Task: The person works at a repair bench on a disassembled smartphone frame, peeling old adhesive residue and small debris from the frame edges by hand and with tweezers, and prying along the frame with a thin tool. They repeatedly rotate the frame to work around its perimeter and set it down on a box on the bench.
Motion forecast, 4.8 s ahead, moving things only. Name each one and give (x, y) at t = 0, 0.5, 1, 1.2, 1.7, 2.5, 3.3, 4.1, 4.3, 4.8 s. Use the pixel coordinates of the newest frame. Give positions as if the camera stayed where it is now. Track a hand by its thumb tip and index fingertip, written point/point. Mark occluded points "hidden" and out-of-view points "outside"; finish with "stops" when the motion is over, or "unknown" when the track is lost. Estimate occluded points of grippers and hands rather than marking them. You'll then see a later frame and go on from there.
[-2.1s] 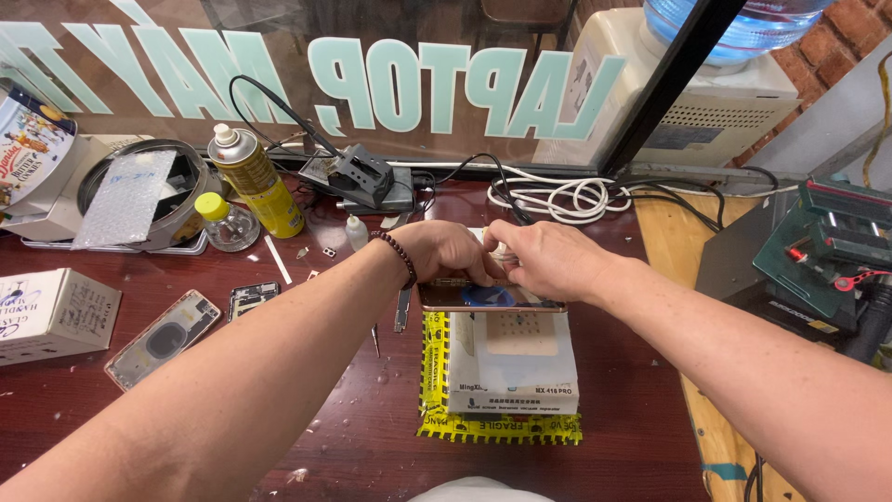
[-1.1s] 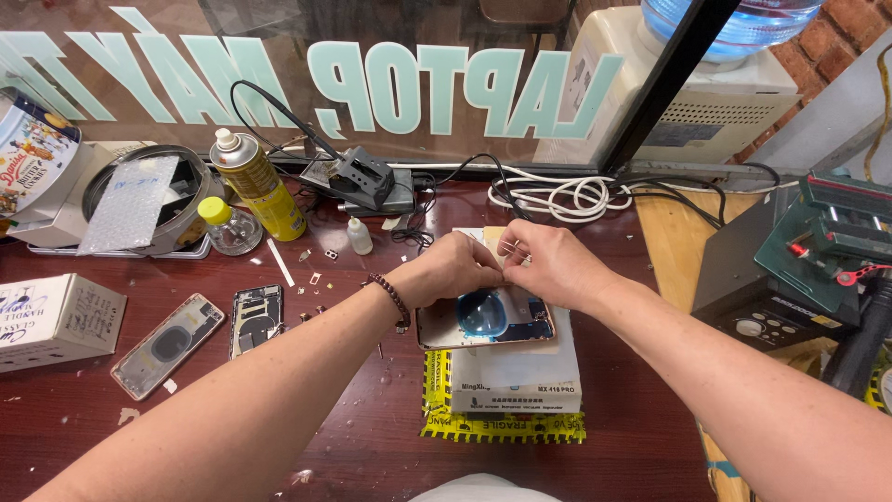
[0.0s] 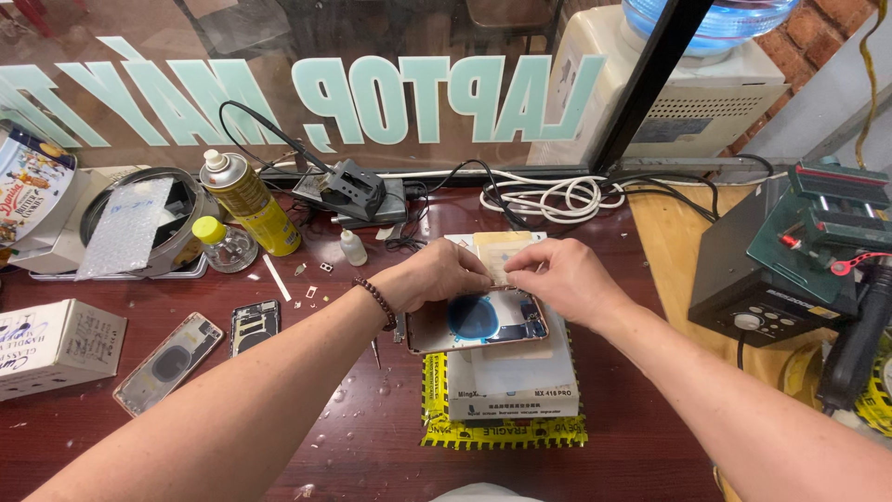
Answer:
gold smartphone frame with blue ring: (477, 318) (478, 316) (479, 315) (481, 313) (481, 295) (485, 297) (499, 292) (500, 295) stops
left hand: (489, 287)/(489, 286) (489, 283)/(488, 284) (489, 283)/(491, 283) (479, 289)/(492, 283) (478, 281)/(497, 282) (480, 277)/(497, 270) (491, 271)/(508, 247) (491, 268)/(509, 258) (492, 269)/(510, 259) (490, 277)/(508, 258)
right hand: (513, 277)/(512, 267) (505, 280)/(502, 276) (500, 275)/(502, 276) (509, 271)/(508, 274) (506, 274)/(506, 273) (525, 256)/(525, 258) (548, 230)/(550, 231) (542, 236)/(541, 235) stops

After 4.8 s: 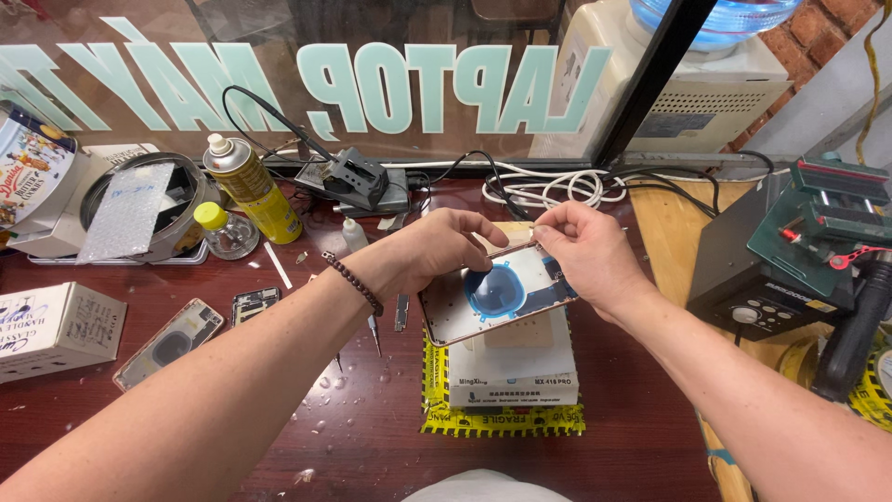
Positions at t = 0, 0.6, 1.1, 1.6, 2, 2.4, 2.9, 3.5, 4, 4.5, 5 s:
gold smartphone frame with blue ring: (498, 293) (495, 293) (496, 293) (490, 304) (483, 306) (476, 314) (493, 310) (500, 306) (504, 305) (501, 310) (494, 311)
left hand: (485, 269)/(503, 250) (484, 272)/(504, 259) (485, 273)/(498, 263) (480, 280)/(491, 271) (479, 286)/(489, 274) (471, 290)/(481, 280) (483, 284)/(494, 272) (493, 276)/(503, 264) (497, 277)/(509, 266) (503, 282)/(507, 274) (503, 287)/(506, 279)
right hand: (536, 231)/(533, 231) (539, 232)/(534, 233) (552, 225)/(548, 228) (532, 263)/(531, 257) (532, 270)/(523, 261) (528, 270)/(522, 261) (517, 275)/(515, 261) (523, 266)/(517, 260) (524, 263)/(521, 257) (530, 258)/(519, 258) (530, 281)/(532, 283)

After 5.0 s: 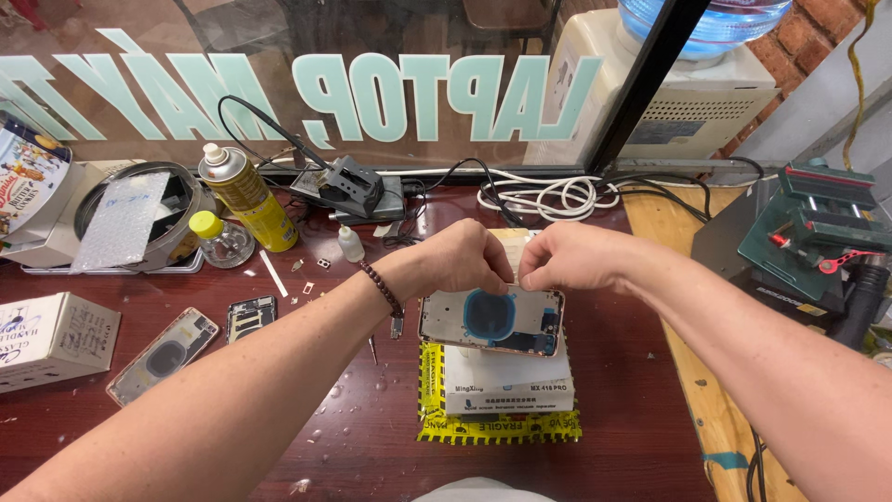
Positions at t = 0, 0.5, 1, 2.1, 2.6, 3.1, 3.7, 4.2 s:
right hand: (526, 288)/(527, 290) (528, 287)/(531, 292) (540, 292)/(520, 270) (552, 276)/(543, 273) (527, 297)/(525, 284) stops

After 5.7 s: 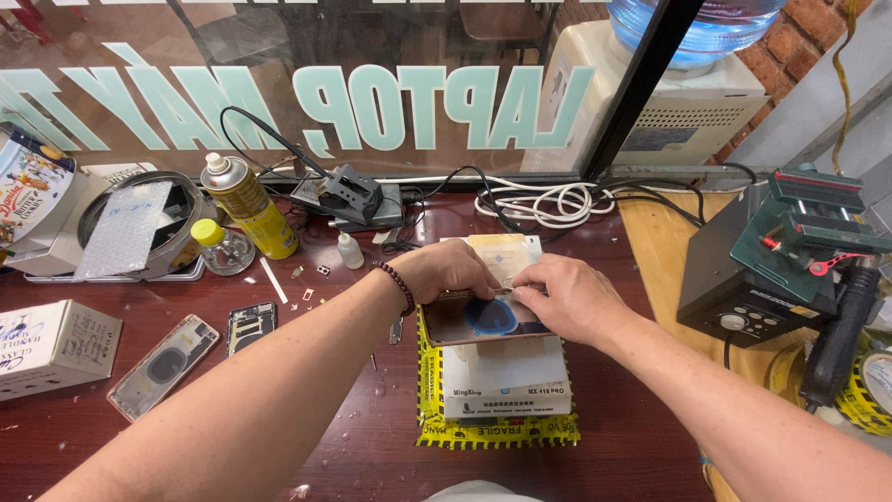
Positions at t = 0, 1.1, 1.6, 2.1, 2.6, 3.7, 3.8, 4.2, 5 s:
curved metal tweezers: hidden (560, 248) (541, 270) hidden hidden hidden hidden hidden hidden
right hand: (519, 292)/(518, 288) (530, 277)/(532, 272) (526, 282)/(523, 275) (526, 292)/(518, 283) stops

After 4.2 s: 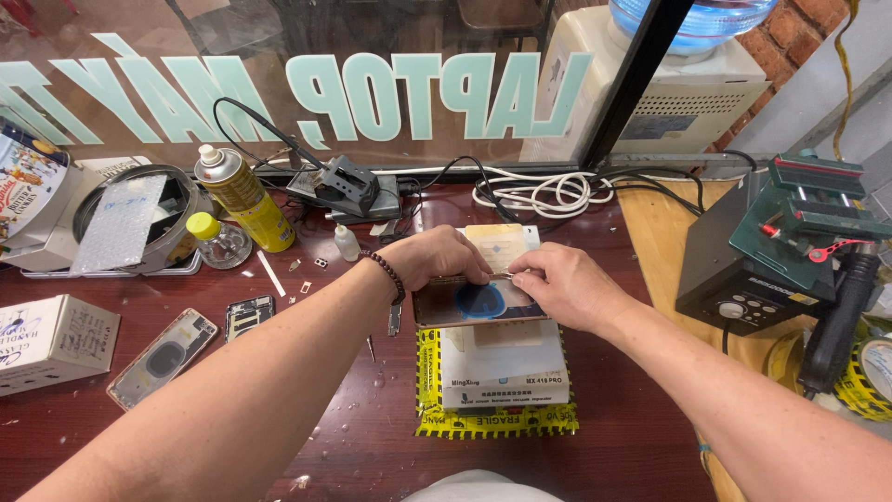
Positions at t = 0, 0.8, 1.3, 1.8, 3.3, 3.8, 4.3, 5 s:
curved metal tweezers: hidden hidden hidden hidden (572, 270) (574, 274) (577, 255) (563, 209)
left hand: (483, 283)/(491, 275) (482, 283)/(490, 275) (483, 283)/(491, 276) (483, 282)/(491, 274) (499, 290)/(502, 283) (499, 291)/(503, 284) (492, 277)/(496, 267) (513, 208)/(522, 208)
right hand: (519, 279)/(514, 272) (518, 278)/(513, 271) (519, 277)/(513, 271) (516, 277)/(513, 269) (524, 285)/(526, 280) (529, 286)/(526, 285) (530, 236)/(530, 244) (532, 225)/(539, 227)

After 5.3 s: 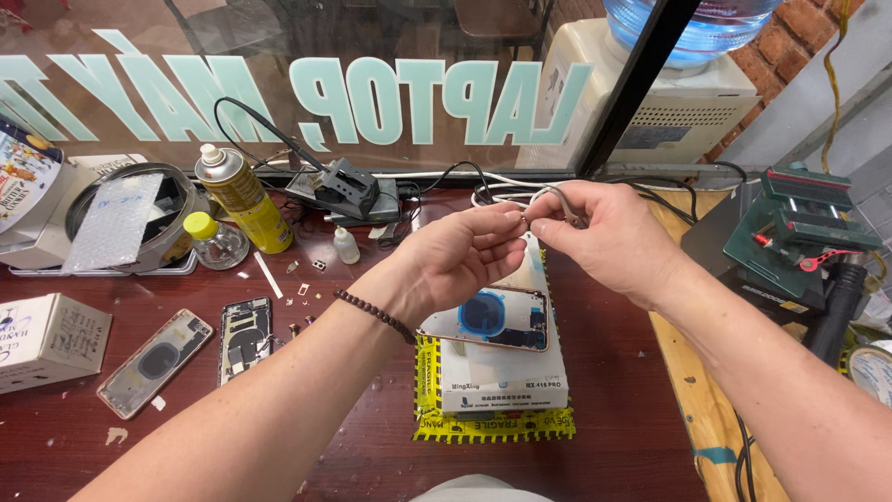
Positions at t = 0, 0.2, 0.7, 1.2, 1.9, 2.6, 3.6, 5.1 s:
curved metal tweezers: (569, 211) (568, 207) (573, 207) (570, 207) (578, 202) (579, 199) (577, 203) (526, 215)
left hand: (512, 215)/(517, 212) (512, 211)/(517, 210) (511, 215)/(521, 205) (513, 212)/(519, 207) (515, 211)/(521, 205) (517, 213)/(527, 206) (517, 220)/(524, 211) (463, 238)/(463, 227)
right hand: (537, 227)/(530, 225) (536, 222)/(527, 220) (541, 216)/(534, 218) (537, 220)/(532, 222) (539, 221)/(530, 190) (540, 215)/(534, 185) (537, 218)/(534, 191) (503, 238)/(501, 216)

